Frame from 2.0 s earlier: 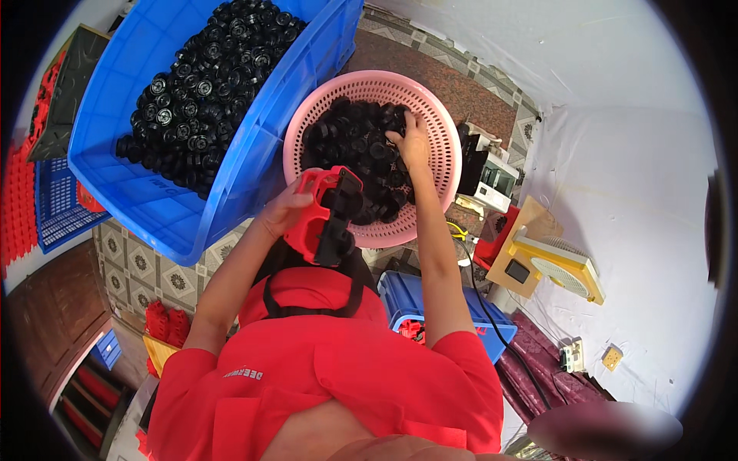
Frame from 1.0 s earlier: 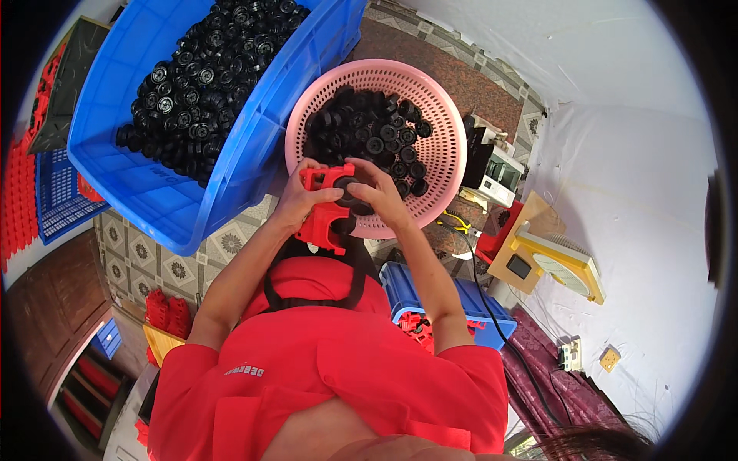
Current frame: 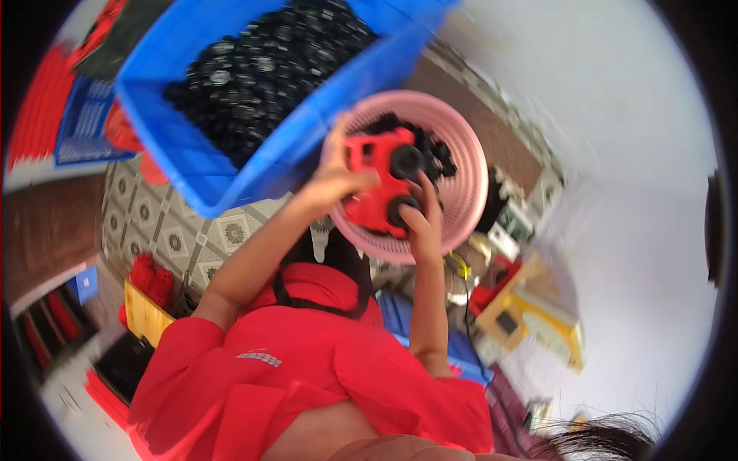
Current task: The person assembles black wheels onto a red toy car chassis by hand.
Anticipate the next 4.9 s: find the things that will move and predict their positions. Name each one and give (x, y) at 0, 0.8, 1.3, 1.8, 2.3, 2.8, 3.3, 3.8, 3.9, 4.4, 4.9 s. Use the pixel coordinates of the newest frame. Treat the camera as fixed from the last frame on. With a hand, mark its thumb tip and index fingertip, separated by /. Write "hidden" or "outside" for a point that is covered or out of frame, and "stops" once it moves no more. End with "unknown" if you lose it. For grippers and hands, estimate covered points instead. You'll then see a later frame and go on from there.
red toy car chassis: hidden hidden hidden (416, 351) (414, 354) (325, 308) (322, 228) (340, 219) (341, 221) (338, 238) (356, 191)
black toy wheel: hidden hidden hidden hidden hidden hidden (413, 195) (363, 215) (364, 216) (361, 237) (375, 172)
right hand: (400, 210)/(416, 170) (291, 201)/(301, 171) (326, 278)/(339, 264) (403, 342)/(413, 355) (402, 357)/(412, 352) (373, 305)/(378, 290) (407, 194)/(416, 194) (369, 215)/(377, 207) (366, 218)/(377, 206) (365, 224)/(371, 198) (419, 189)/(425, 191)

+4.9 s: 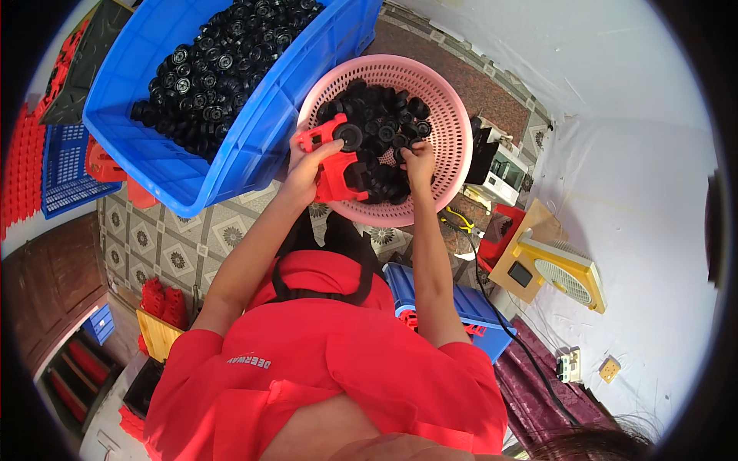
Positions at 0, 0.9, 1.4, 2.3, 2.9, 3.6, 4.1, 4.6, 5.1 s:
red toy car chassis: (332, 160) (327, 170) (337, 170) (325, 183) (327, 192) (325, 185) (337, 157) (306, 121) (85, 81)
black toy wheel: (347, 137) (347, 155) (360, 154) hidden hidden hidden hidden hidden hidden
black toy wheel: (405, 153) (348, 204) (363, 204) hidden hidden hidden hidden hidden hidden
black toy wheel: hidden hidden hidden (394, 132) (352, 181) (335, 159) (350, 131) (341, 86) (85, 55)
black toy wheel: hidden hidden hidden hidden hidden hidden (363, 171) (348, 159) (102, 78)
left hand: (341, 145)/(320, 120) (340, 192)/(298, 127) (355, 217)/(307, 138) (327, 166)/(324, 144) (341, 185)/(325, 149) (330, 162)/(335, 152) (344, 135)/(319, 122) (323, 183)/(233, 84) (88, 96)/(83, 87)
right hand: (400, 147)/(407, 148) (344, 197)/(353, 153) (358, 201)/(362, 157) (390, 136)/(400, 130) (351, 179)/(355, 150) (389, 134)/(386, 126) (368, 170)/(369, 158) (337, 154)/(369, 77) (97, 146)/(117, 95)

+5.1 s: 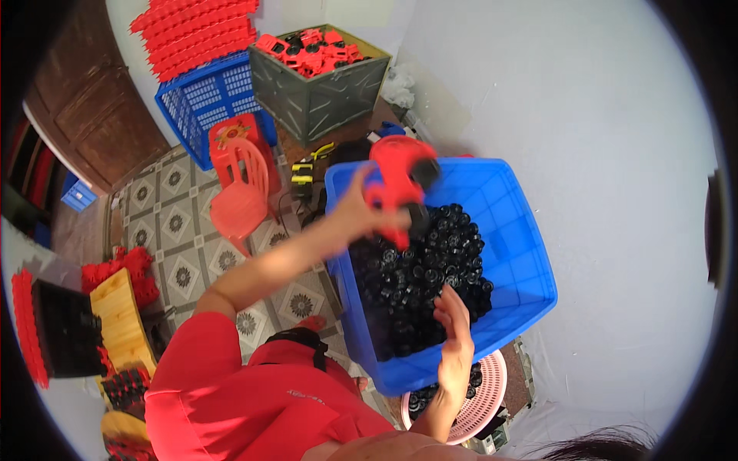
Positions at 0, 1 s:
left hand: (405, 222)/(376, 169) outside
right hand: (440, 338)/(448, 295) (374, 460)/(378, 458)

